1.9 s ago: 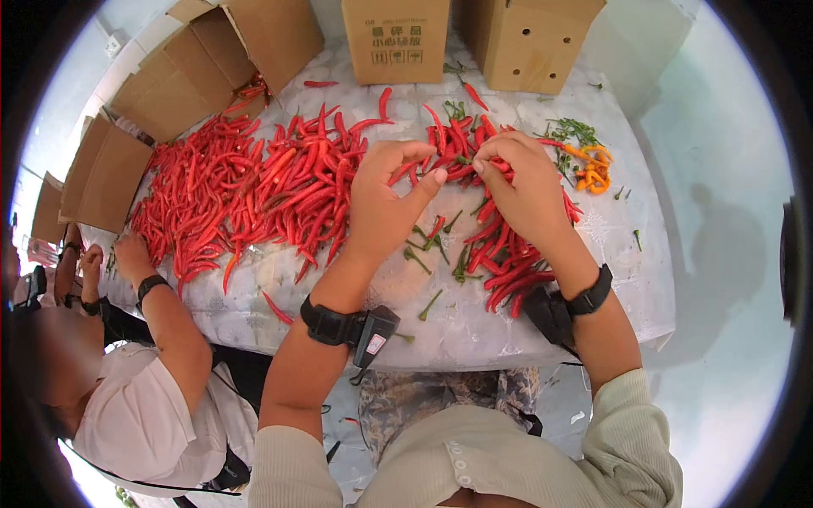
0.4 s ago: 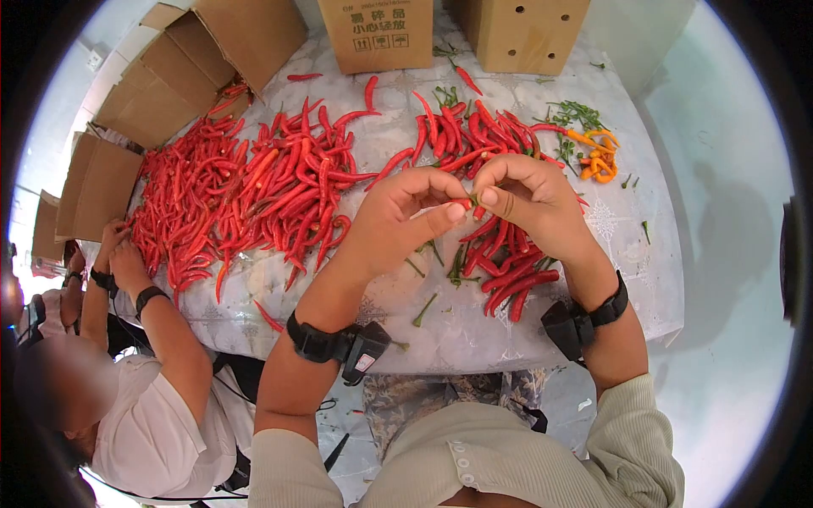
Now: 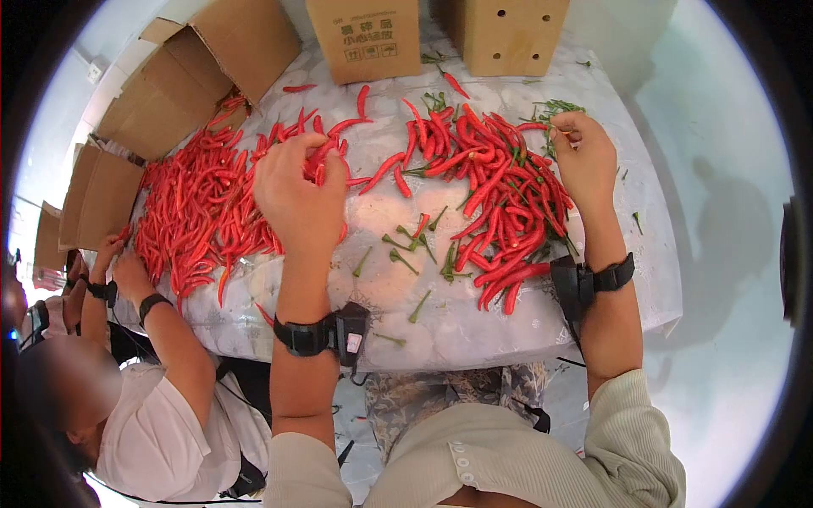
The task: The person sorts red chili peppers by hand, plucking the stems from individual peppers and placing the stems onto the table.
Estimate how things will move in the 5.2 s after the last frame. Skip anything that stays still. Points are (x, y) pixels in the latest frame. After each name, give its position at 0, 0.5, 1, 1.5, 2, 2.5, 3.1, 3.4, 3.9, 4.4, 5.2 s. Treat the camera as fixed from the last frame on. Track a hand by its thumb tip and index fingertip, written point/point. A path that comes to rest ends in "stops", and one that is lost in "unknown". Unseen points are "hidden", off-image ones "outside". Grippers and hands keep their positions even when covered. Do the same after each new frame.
bunch of red chili peppers: (428, 135) (428, 135) (442, 129) (420, 153) (424, 151) (297, 131) hidden hidden hidden hidden hidden
long red chili pepper: hidden hidden hidden (441, 166) (462, 161) (474, 148) (446, 174) (453, 180) (460, 192) (463, 197) (360, 153)
green chili stem: hidden hidden hidden (467, 158) (494, 142) (530, 127) (483, 151) (477, 155) (482, 160) (478, 175) hidden
left hand: (329, 157)/(320, 139) (433, 121)/(391, 109) (451, 150)/(422, 123) (435, 178)/(421, 140) (444, 171)/(437, 151) (313, 129)/(286, 113) (430, 161)/(429, 142) (463, 187)/(457, 180) (465, 191)/(465, 186) (462, 198)/(469, 191) (382, 153)/(370, 142)
right hand: (553, 132)/(554, 123) (517, 156)/(510, 135) (506, 166)/(493, 149) (473, 178)/(472, 161) (484, 150)/(477, 147) (516, 131)/(514, 131) (476, 160)/(474, 155) (469, 170)/(468, 168) (471, 169)/(480, 183) (474, 170)/(480, 187) (524, 143)/(530, 124)

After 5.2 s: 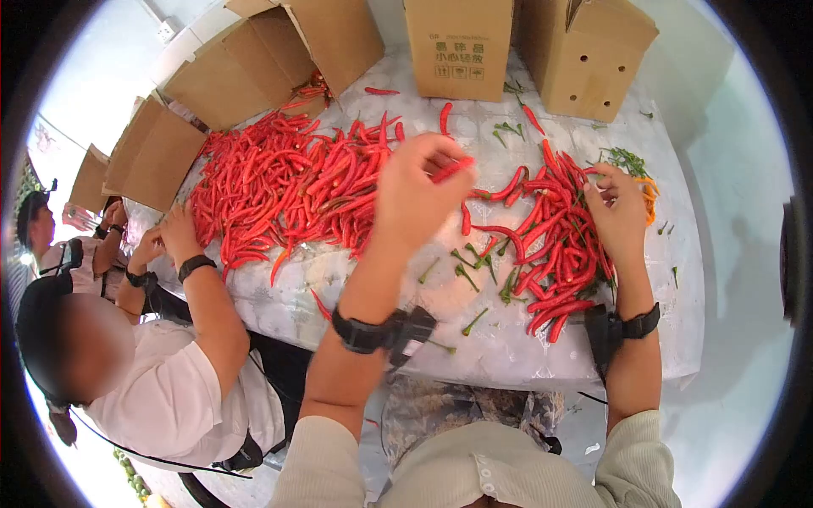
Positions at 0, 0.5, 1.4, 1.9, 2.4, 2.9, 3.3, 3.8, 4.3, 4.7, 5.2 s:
long slender red chili pepper: hidden hidden hidden hidden hidden hidden hidden (340, 100) (518, 130) (524, 165) (504, 224)
plump red chili pepper: hidden hidden hidden hidden hidden hidden hidden hidden (478, 217) (494, 234) (484, 225)
left hand: (472, 173)/(462, 161) (337, 138)/(332, 129) (340, 118)/(333, 123) (352, 146)/(337, 133) (317, 128)/(303, 126) (334, 139)/(318, 140) (335, 147)/(320, 138) (338, 116)/(327, 115) (511, 162)/(516, 165) (527, 195)/(531, 196) (515, 194)/(522, 208)
right hand: (591, 187)/(598, 170) (554, 210)/(552, 196) (549, 210)/(549, 198) (550, 210)/(550, 203) (547, 211)/(547, 203) (549, 212)/(549, 203) (549, 211)/(549, 204) (552, 207)/(552, 197) (537, 211)/(543, 186) (537, 204)/(542, 188) (544, 215)/(542, 208)

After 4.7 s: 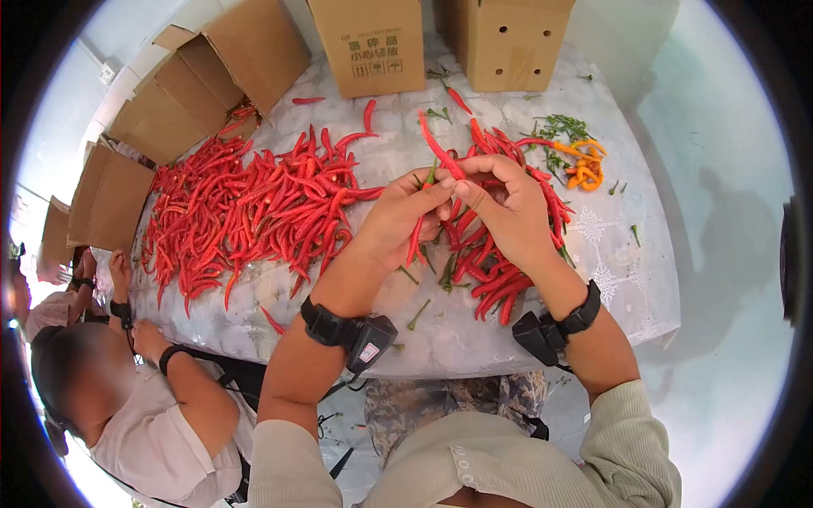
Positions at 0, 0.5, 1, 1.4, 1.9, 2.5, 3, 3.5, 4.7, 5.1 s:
long slender red chili pepper: (438, 149) (424, 213) (431, 232) (438, 237) (441, 241) (446, 229) (448, 230) (447, 230) hidden hidden
plump red chili pepper: (418, 225) (404, 217) (421, 202) (422, 207) (423, 212) (424, 199) (424, 201) (426, 200) (438, 215) (451, 201)
green chili stem: (432, 173) (424, 178) (441, 177) (442, 183) (443, 193) (432, 167) (431, 167) (430, 167) (460, 191) (489, 168)
left hand: (445, 179)/(452, 179) (430, 180)/(443, 193) (457, 206)/(456, 203) (459, 218)/(456, 211) (457, 226)/(455, 221) (462, 201)/(458, 197) (465, 199)/(459, 197) (464, 198)/(458, 196) (479, 228)/(467, 201) (472, 202)/(469, 201)
right hand: (456, 186)/(463, 168) (462, 197)/(461, 190) (463, 191)/(459, 190) (471, 192)/(463, 198) (473, 199)/(467, 204) (467, 187)/(471, 187) (468, 188)/(473, 184) (469, 188)/(475, 180) (451, 204)/(455, 196) (473, 176)/(480, 182)

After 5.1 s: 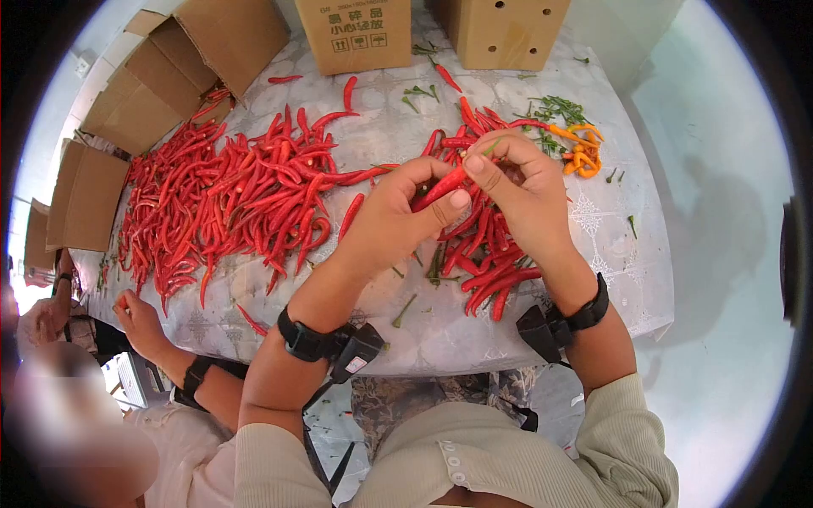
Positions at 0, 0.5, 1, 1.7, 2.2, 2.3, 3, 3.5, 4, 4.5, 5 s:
plump red chili pepper: (441, 189) (449, 193) (450, 191) (437, 201) hidden hidden hidden (449, 200) (234, 146) hidden hidden
thin red chili pepper: hidden hidden (420, 197) (436, 187) (432, 176) (433, 176) (432, 186) (447, 178) (231, 143) hidden hidden
red chili pepper: (365, 175) (365, 175) (365, 175) (365, 175) (365, 175) (365, 175) (365, 175) (365, 175) (365, 175) (379, 176) (417, 184)
green chili stem: hidden hidden hidden (458, 173) (479, 157) (479, 157) (479, 163) (518, 163) hidden hidden hidden
left hand: (466, 191)/(462, 188) (462, 190)/(460, 192) (462, 191)/(461, 188) (464, 202)/(454, 192) (452, 173)/(461, 165) (455, 175)/(461, 166) (456, 181)/(465, 179) (449, 177)/(460, 171) (244, 136)/(215, 126) (387, 176)/(385, 159) (437, 186)/(429, 173)
right hand: (468, 161)/(474, 168) (467, 166)/(466, 177) (489, 148)/(475, 154) (466, 168)/(467, 157) (458, 167)/(461, 159) (463, 157)/(468, 150) (467, 165)/(466, 166) (512, 134)/(507, 139) (539, 133)/(545, 117) (474, 171)/(471, 153) (450, 190)/(451, 167)

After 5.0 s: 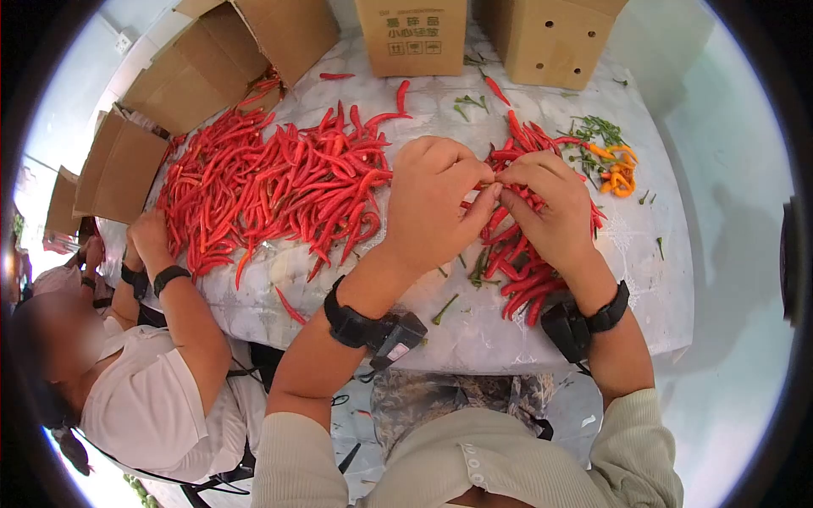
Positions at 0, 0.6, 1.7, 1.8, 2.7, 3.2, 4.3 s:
red chili pepper: (480, 185) (483, 179) (337, 135) hidden hidden hidden hidden
red chili pepper: hidden hidden hidden hidden (545, 129) (468, 181) hidden
green chili stem: hidden (522, 179) (596, 147) hidden hidden hidden hidden
left hand: (491, 192)/(485, 178) (497, 183)/(498, 174) (333, 133)/(315, 113) (333, 132)/(312, 108) (470, 169)/(468, 149) (483, 182)/(474, 152) (454, 156)/(463, 123)
right hand: (501, 197)/(504, 175) (511, 186)/(510, 172) (580, 146)/(595, 132) (554, 160)/(566, 133) (561, 141)/(561, 133) (497, 189)/(499, 176) (518, 169)/(522, 162)

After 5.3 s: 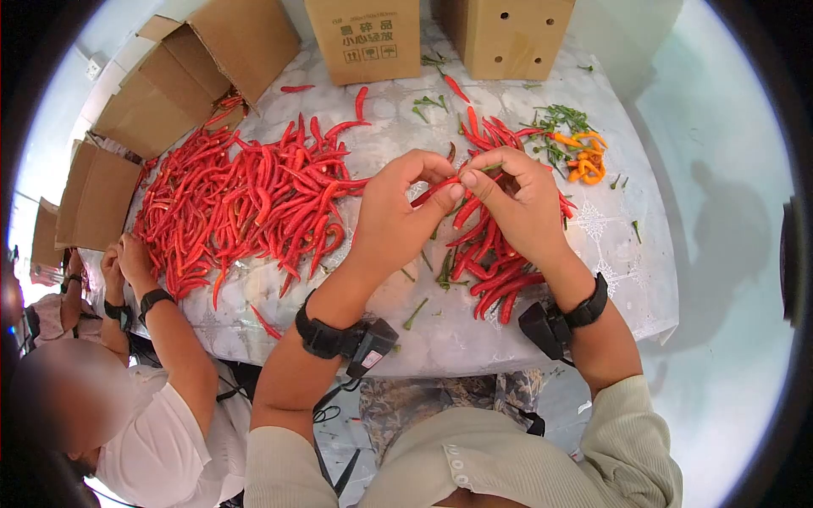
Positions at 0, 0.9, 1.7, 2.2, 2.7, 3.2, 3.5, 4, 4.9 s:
red chili pepper: (434, 192) (374, 173) hidden hidden hidden hidden hidden hidden hidden
tapered red chili pepper: hidden hidden hidden (436, 184) (431, 190) (437, 200) (441, 202) (300, 161) hidden
green chili stem: (483, 169) (557, 132) hidden hidden hidden hidden hidden hidden hidden
green chili stem: hidden hidden hidden (479, 160) (482, 166) (485, 175) (487, 178) hidden hidden
left hand: (459, 189)/(448, 174) (399, 162)/(390, 148) (430, 198)/(425, 191) (457, 193)/(446, 169) (452, 196)/(446, 175) (460, 205)/(459, 184) (462, 212)/(465, 190) (304, 141)/(286, 134) (393, 252)/(389, 233)
right hand: (466, 178)/(468, 172) (534, 129)/(528, 128) (456, 204)/(459, 185) (472, 177)/(470, 169) (468, 178)/(471, 172) (474, 179)/(476, 185) (483, 173)/(479, 188) (535, 142)/(536, 128) (494, 207)/(484, 199)

